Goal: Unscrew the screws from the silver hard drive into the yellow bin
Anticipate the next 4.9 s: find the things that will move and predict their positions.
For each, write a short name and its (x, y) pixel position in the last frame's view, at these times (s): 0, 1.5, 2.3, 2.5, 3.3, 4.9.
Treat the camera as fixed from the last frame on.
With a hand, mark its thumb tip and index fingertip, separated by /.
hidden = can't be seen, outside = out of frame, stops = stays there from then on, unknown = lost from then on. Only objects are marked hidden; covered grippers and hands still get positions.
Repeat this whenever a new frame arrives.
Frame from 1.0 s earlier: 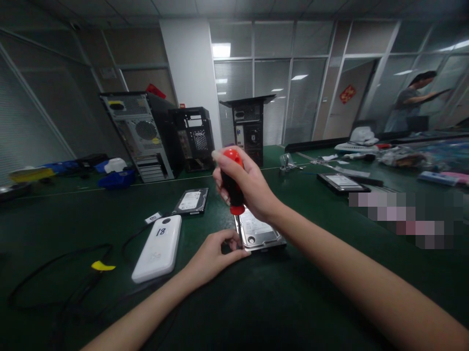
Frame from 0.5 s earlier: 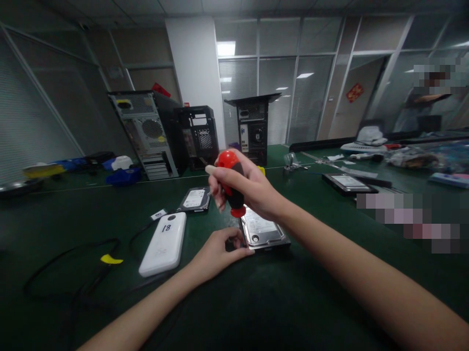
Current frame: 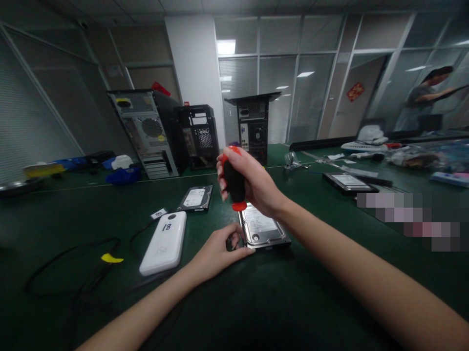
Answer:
red and black screwdriver: (237, 193) (239, 196) (245, 190) (254, 182) (292, 196) (272, 201)
right hand: (225, 150)/(224, 161) (215, 167)/(218, 159) (226, 163)/(240, 168) (239, 150)/(251, 152) (300, 208)/(284, 204) (247, 187)/(248, 183)

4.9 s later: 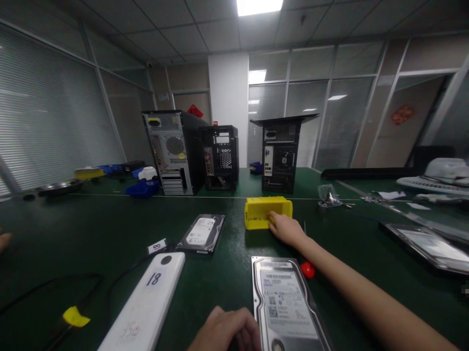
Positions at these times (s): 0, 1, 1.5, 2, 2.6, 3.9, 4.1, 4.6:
right hand: (268, 226)/(270, 220) (266, 227)/(267, 220) (269, 225)/(271, 218) (266, 225)/(265, 217) (254, 235)/(250, 223) (255, 229)/(251, 219) (255, 229)/(252, 221) (287, 230)/(286, 228)

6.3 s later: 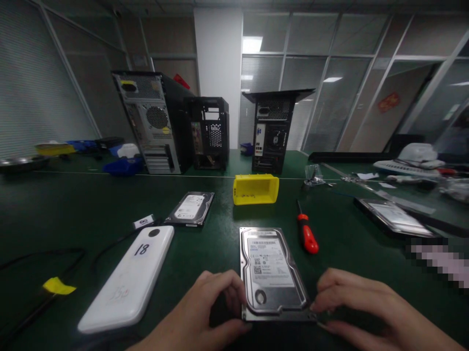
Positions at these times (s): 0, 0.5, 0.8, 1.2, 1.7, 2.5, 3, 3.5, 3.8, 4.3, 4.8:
right hand: (324, 322)/(312, 321) (326, 326)/(308, 324) (328, 326)/(304, 323) (325, 319)/(306, 325) (314, 312)/(307, 320) (318, 317)/(303, 318) (320, 318)/(302, 317) (320, 304)/(303, 300) (321, 327)/(327, 320) (325, 326)/(312, 331) (322, 339)/(304, 295)

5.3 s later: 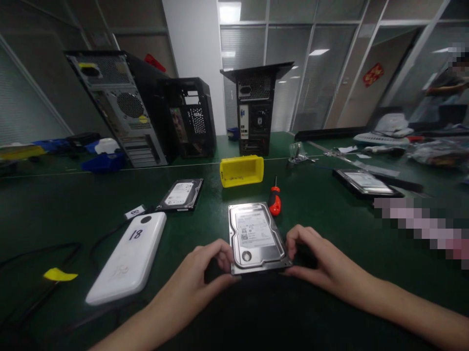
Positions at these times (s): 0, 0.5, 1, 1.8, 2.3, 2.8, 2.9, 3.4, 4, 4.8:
red and black screwdriver: (275, 198) (275, 198) (275, 200) (330, 175) (321, 179) (321, 179) (322, 181) (319, 183) (314, 185) (313, 184)
small metal screw: (289, 262) (289, 262) (289, 262) (289, 262) (276, 246) stops
left hand: (236, 274)/(234, 266) (235, 260)/(231, 253) (233, 264)/(232, 251) stops
right hand: (286, 265)/(291, 256) (295, 243)/(291, 235) (280, 205)/(267, 199) (331, 161)/(317, 148) (321, 164)/(312, 159) (318, 168)/(311, 156) (319, 169)/(312, 155) (316, 173)/(303, 158) (308, 184)/(293, 153) (310, 183)/(295, 160)

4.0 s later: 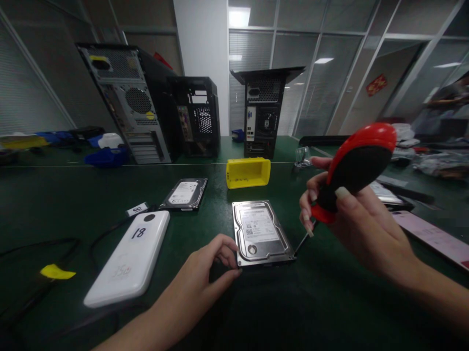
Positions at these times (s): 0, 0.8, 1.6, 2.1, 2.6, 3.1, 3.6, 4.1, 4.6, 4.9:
red and black screwdriver: (335, 191) (335, 190) (335, 192) (339, 195) (341, 193) (342, 193) (342, 192) (343, 190) stops
right hand: (333, 191)/(315, 156) (336, 189)/(319, 165) (325, 199)/(319, 160) (321, 203)/(318, 171) (324, 199)/(324, 159) (328, 202)/(327, 163) (328, 199)/(328, 160) (329, 197)/(328, 156) (329, 195)/(326, 157) (331, 194)/(329, 159)

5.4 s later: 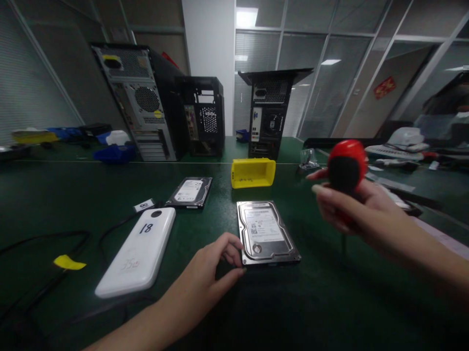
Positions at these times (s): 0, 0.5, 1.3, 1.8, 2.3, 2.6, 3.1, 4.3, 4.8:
red and black screwdriver: (345, 192) (308, 226) (310, 231) stops
right hand: (314, 198)/(307, 181) (297, 225)/(298, 217) (302, 257)/(302, 259) (299, 256)/(302, 261) (300, 258)/(301, 261) (301, 261)/(299, 261) (300, 260)/(299, 261) (302, 266)/(301, 263) (301, 264)/(300, 262)

